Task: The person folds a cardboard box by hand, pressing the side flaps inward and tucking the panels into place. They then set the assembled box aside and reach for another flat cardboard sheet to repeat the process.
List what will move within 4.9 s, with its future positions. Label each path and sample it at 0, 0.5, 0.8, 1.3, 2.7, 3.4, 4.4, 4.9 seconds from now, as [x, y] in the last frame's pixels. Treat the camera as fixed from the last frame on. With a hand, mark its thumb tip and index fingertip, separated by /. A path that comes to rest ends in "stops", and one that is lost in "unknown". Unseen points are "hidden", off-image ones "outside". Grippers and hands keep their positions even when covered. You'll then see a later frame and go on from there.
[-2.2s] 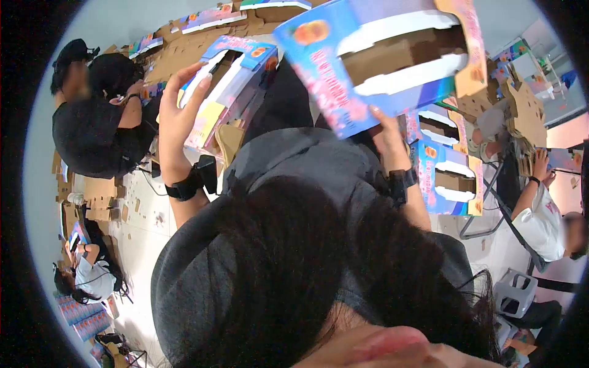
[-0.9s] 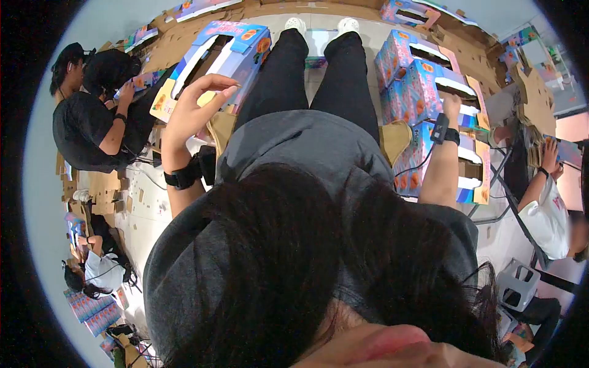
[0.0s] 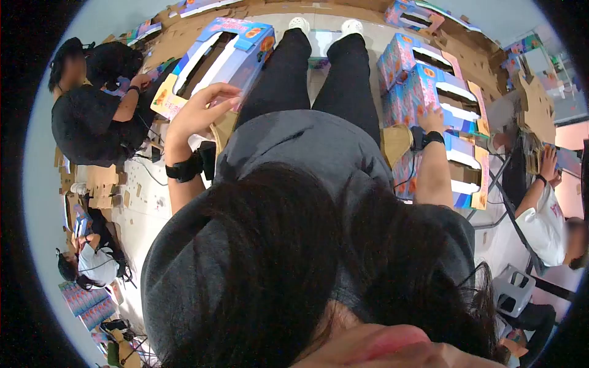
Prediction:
colorful peach-print cardboard box: [445, 99] [441, 99] [440, 98] [441, 101] [467, 116] stops
colorful peach-print cardboard box: [214, 64] [214, 64] [214, 64] [214, 64] [205, 66] [185, 25] [325, 67] [327, 66]
left hand: [234, 101]/[235, 94] [229, 101]/[231, 89] [227, 99]/[228, 89] [216, 99]/[216, 87] [208, 103]/[185, 89] [181, 55]/[164, 67] [282, 98]/[261, 88] [328, 110]/[334, 67]
right hand: [416, 114]/[431, 103] [415, 124]/[419, 107] [414, 121]/[417, 104] [418, 119]/[423, 105] [340, 121]/[363, 126] [345, 119]/[361, 124] [349, 111]/[363, 98] [348, 97]/[360, 87]

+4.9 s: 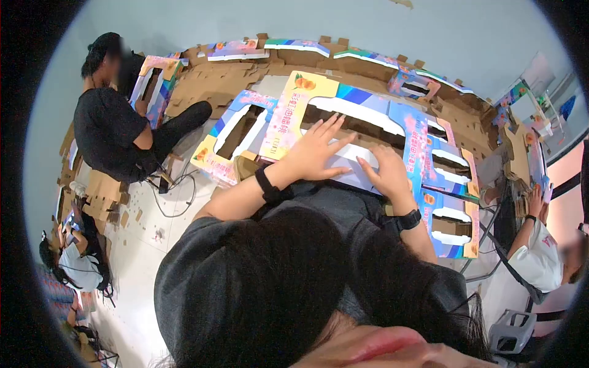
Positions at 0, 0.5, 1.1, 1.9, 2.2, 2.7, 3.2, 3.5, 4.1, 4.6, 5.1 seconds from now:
colorful peach-print cardboard box: [348, 133] [350, 120] [350, 120] [344, 130] [345, 124] [332, 119] [380, 68] [351, 90] [361, 113] [364, 112] [380, 115]
left hand: [346, 169]/[354, 135] [340, 177]/[352, 145] [311, 124]/[335, 125] [295, 150]/[335, 142] [327, 186]/[358, 167] [324, 201]/[354, 185] [285, 139]/[288, 121] [294, 161]/[278, 110] [303, 175]/[289, 118] [293, 183]/[290, 122] [301, 181]/[301, 142]
right hand: [362, 159]/[371, 152] [362, 154]/[372, 150] [364, 181]/[367, 166] [410, 169]/[428, 136] [409, 170]/[428, 139] [402, 163]/[426, 140] [425, 145]/[443, 132] [403, 148]/[408, 134] [393, 165]/[404, 149] [383, 174]/[386, 161] [384, 177]/[392, 161]

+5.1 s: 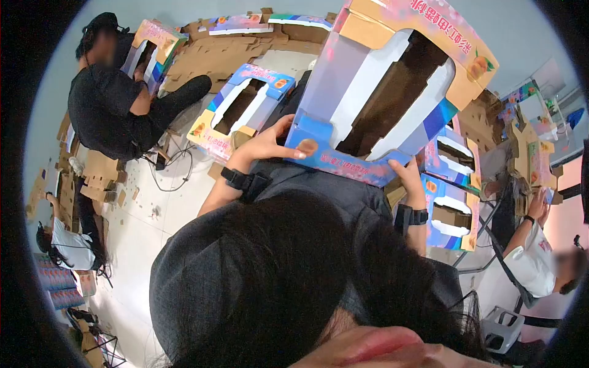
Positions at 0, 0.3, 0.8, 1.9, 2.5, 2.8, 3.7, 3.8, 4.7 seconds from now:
colorful peach-print cardboard box: [388, 94] [391, 92] [412, 95] [427, 103] [464, 139] [461, 149] stops
left hand: [299, 159]/[301, 118] [302, 158]/[304, 118] [314, 160]/[312, 111] [311, 152]/[320, 128] [315, 148]/[320, 139] [315, 151]/[319, 143] [309, 133]/[316, 121] [305, 129]/[311, 116] [312, 99]/[350, 109]
right hand: [388, 160]/[396, 144] [398, 154]/[433, 132] [363, 169]/[380, 170] [391, 149]/[410, 152] [449, 133]/[462, 136] [436, 148]/[448, 135] [353, 148]/[352, 125] [339, 161]/[335, 138] [334, 133]/[326, 113]

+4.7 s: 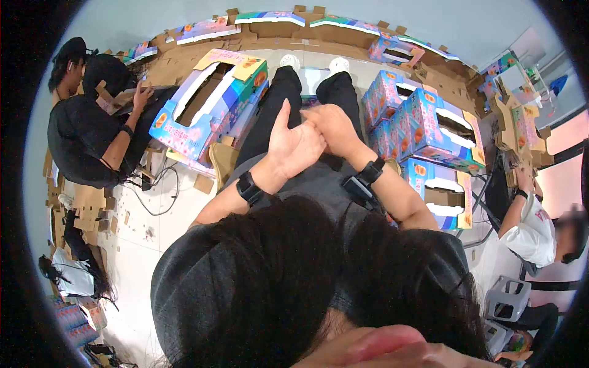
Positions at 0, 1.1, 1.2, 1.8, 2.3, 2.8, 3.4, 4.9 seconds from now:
colorful peach-print cardboard box: [210, 103] [209, 96] [210, 95] [212, 83] [297, 59] [326, 94] [323, 96] [322, 99]
left hand: [285, 101]/[327, 106] [220, 129]/[195, 97] [222, 130]/[195, 100] [221, 108]/[203, 86] [273, 125]/[266, 89] [307, 150]/[299, 115] [308, 99]/[306, 87] [309, 93]/[288, 92]
right hand: [313, 132]/[302, 113] [329, 135]/[332, 118] [329, 135]/[333, 118] [330, 135]/[333, 119] [370, 164]/[357, 149] [342, 120]/[351, 109] [336, 96]/[343, 101] [332, 94]/[348, 109]

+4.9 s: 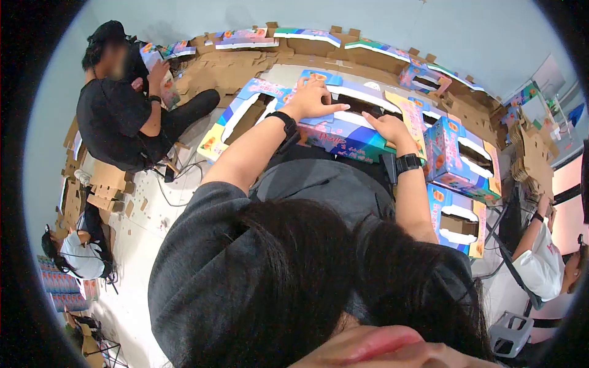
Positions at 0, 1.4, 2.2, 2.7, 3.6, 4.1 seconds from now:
colorful peach-print cardboard box: [354, 118] [361, 127] [364, 121] [360, 127] stops
left hand: [343, 111]/[324, 108] [316, 164]/[318, 151] [311, 122]/[309, 102] [322, 149]/[328, 100] [330, 146]/[323, 93] [331, 154]/[333, 86]
right hand: [364, 114]/[376, 130] [429, 129]/[443, 114] [425, 171]/[448, 142] [415, 181]/[448, 163] [414, 171]/[443, 153] [415, 182]/[445, 159]

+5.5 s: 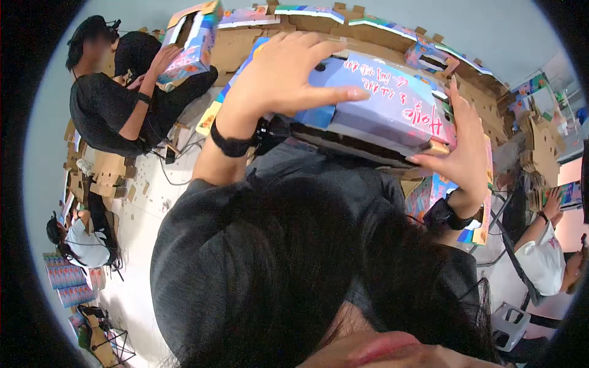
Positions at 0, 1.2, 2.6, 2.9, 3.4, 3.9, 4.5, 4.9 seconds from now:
colorful peach-print cardboard box: [359, 109] [350, 95] [352, 94] [346, 113] [352, 116] [350, 114] stops
left hand: [347, 93]/[341, 44] [358, 175]/[386, 142] [275, 79]/[272, 64] [285, 102]/[283, 71] [332, 148]/[333, 73] [327, 144]/[332, 91] [274, 106]/[269, 110] [273, 104]/[276, 109]
right hand: [418, 157]/[452, 84] [427, 97]/[441, 75] [378, 129]/[379, 96] [388, 159]/[382, 116] [394, 153]/[406, 112] [391, 162]/[402, 121] [392, 165]/[400, 121] [388, 162]/[403, 120]

